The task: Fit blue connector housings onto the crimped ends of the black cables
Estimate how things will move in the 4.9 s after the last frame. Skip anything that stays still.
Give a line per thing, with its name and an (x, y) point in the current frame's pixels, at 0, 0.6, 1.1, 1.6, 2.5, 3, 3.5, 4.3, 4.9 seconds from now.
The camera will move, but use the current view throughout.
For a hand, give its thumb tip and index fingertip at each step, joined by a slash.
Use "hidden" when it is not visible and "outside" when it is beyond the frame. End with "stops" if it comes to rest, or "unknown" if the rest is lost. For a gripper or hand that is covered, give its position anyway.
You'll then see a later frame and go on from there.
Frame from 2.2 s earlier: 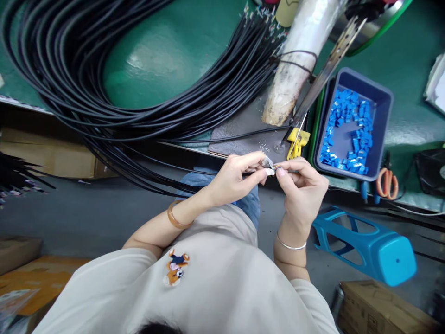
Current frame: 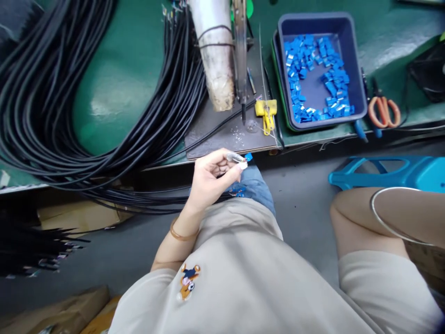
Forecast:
black cable with blue connector: (233, 162) (240, 156) (236, 157) (236, 155) (236, 149) (235, 134) (236, 129) (236, 134) (237, 129)
thin silver solder wire: (264, 88) (264, 88) (264, 88) (264, 88) (260, 100) (261, 93) (258, 87) (260, 87) (257, 86)
left hand: (248, 165)/(246, 165) (254, 161)/(248, 161) (250, 158)/(244, 161) (248, 155)/(244, 160) (242, 146)/(240, 156) (242, 137)/(232, 150) (243, 134)/(234, 141) (244, 137)/(236, 148) (243, 135)/(236, 141)

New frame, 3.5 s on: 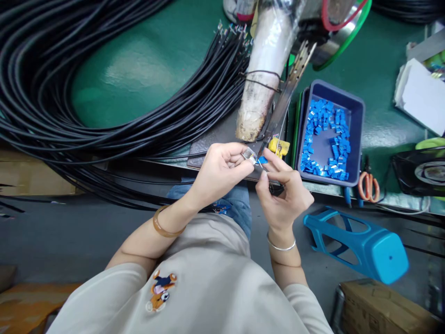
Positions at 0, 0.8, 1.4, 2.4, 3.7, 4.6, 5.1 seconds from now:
black cable with blue connector: (248, 159) (246, 163) (248, 159) (245, 166) (242, 178) (243, 171) (244, 164)
thin silver solder wire: (282, 132) (283, 132) (280, 130) (287, 135) (270, 155) (290, 145) (291, 134)
left hand: (252, 166)/(242, 170) (252, 168)/(241, 176) (252, 167)/(244, 171) (251, 171)/(244, 178) (250, 181)/(243, 193) (252, 176)/(248, 178) (250, 165)/(247, 170)
right hand: (261, 175)/(262, 178) (258, 176)/(258, 181) (259, 174)/(259, 176) (264, 174)/(266, 176) (266, 174)/(271, 178) (284, 181)/(287, 172) (260, 173)/(259, 173)

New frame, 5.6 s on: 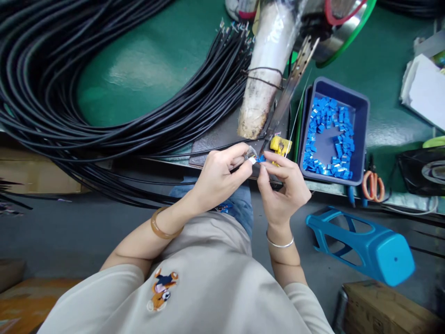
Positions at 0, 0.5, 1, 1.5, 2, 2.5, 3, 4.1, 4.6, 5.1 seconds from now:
black cable with blue connector: (245, 160) (246, 160) (246, 158) (246, 160) (245, 160) (245, 161) (245, 164) (246, 161) (247, 164) (243, 177)
thin silver solder wire: (293, 127) (291, 129) (291, 130) (292, 130) (291, 129) (292, 129) (291, 129) (289, 126) (291, 130) (291, 139)
left hand: (253, 161)/(246, 170) (252, 164)/(243, 172) (252, 162)/(245, 171) (250, 163)/(246, 171) (250, 165)/(245, 170) (249, 166)/(246, 172) (252, 168)/(247, 174) (253, 163)/(248, 172) (254, 169)/(245, 173) (255, 180)/(238, 195)
right hand: (261, 169)/(262, 168) (261, 173)/(263, 173) (260, 171)/(262, 172) (261, 171)/(261, 171) (260, 173)/(261, 174) (259, 176)/(261, 179) (262, 173)/(261, 173) (259, 172)/(259, 172) (264, 174)/(266, 174) (250, 184)/(252, 179)

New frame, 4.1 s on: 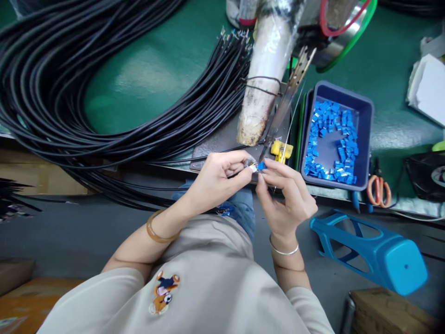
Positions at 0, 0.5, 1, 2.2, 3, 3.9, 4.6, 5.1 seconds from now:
black cable with blue connector: (247, 167) (247, 170) (243, 183) (242, 180) (245, 168) stops
thin silver solder wire: (289, 133) (291, 136) (292, 145) (292, 149) (288, 136) stops
left hand: (253, 169)/(249, 178) (254, 175)/(246, 178) (255, 187)/(239, 201) (250, 183)/(249, 187) (255, 168)/(248, 175) (253, 169)/(251, 175) stops
right hand: (259, 178)/(260, 178) (265, 179)/(267, 180) (250, 189)/(253, 185) (295, 189)/(311, 178) (262, 178)/(263, 180) (263, 176)/(266, 175) (262, 176)/(264, 176) (263, 177)/(266, 180)

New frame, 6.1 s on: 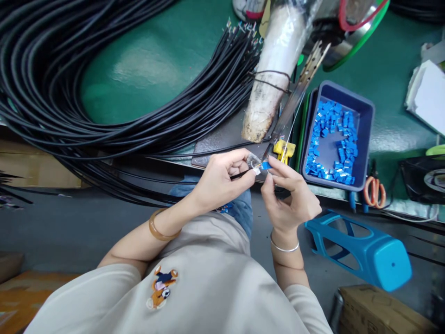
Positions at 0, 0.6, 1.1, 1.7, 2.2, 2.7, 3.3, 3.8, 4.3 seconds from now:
black cable with blue connector: (249, 168) (245, 176) (246, 171) (249, 161) stops
thin silver solder wire: (289, 135) (296, 140) (296, 143) (290, 133) (289, 131) (289, 132) (290, 135) (288, 133) (293, 133)
left hand: (257, 173)/(250, 177) (257, 182)/(250, 188) (257, 177)/(246, 184) (257, 164)/(249, 173) (259, 162)/(248, 170) (257, 162)/(248, 171) (261, 164)/(252, 173) stops
right hand: (266, 176)/(269, 180) (259, 181)/(260, 177) (308, 187)/(328, 178) (264, 177)/(267, 180) (265, 174)/(268, 176) (265, 173)/(266, 174) (265, 174)/(268, 180) (264, 172)/(266, 174) (265, 176)/(267, 182)

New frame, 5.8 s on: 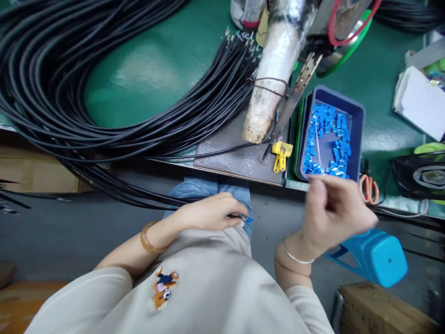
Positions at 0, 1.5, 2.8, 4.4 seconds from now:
black cable with blue connector: hidden (224, 160) (254, 161) (229, 196)
thin silver solder wire: hidden (311, 121) (292, 134) (335, 150)
left hand: (244, 220)/(248, 222) (235, 164)/(232, 165) (264, 166)/(254, 171) (239, 199)/(238, 199)

